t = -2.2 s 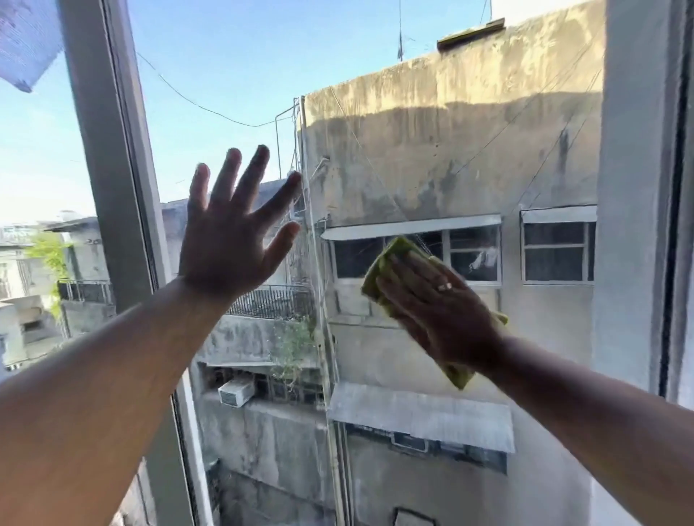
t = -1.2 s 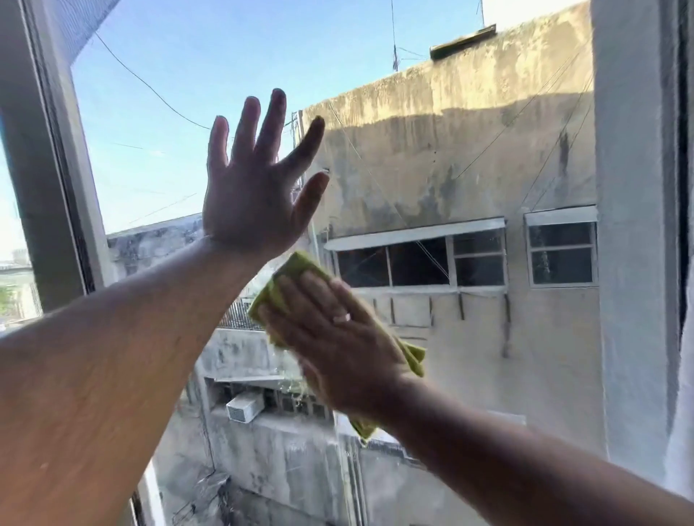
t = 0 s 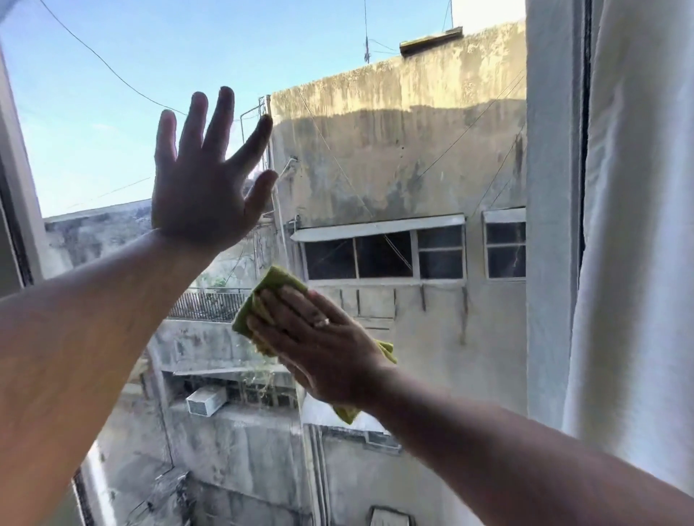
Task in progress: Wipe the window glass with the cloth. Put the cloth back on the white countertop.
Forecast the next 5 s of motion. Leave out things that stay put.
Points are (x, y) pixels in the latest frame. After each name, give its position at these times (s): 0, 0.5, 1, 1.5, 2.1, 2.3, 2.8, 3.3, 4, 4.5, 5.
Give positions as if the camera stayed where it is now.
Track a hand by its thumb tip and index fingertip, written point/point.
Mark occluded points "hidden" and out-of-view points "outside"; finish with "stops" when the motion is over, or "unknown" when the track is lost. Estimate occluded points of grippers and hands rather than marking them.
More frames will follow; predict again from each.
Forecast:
green folded cloth: (311, 341) (275, 339) (350, 446) (322, 406) (306, 417) (394, 357) (383, 330) (288, 355) (278, 389) outside outside
left hand: (271, 168)/(258, 118) (270, 170)/(261, 119) (298, 237)/(279, 180) (295, 256)/(287, 204) (293, 252)/(287, 201) (294, 252)/(288, 201) (288, 260)/(284, 207) (193, 238)/(184, 187) (220, 359)/(212, 357) outside unknown
right hand: (282, 343)/(253, 309) (247, 346)/(210, 301) (325, 443)/(318, 401) (300, 390)/(313, 351) (281, 414)/(259, 379) (384, 350)/(351, 329) (368, 326)/(332, 311) (265, 375)/(219, 338) (297, 397)/(332, 362) outside outside

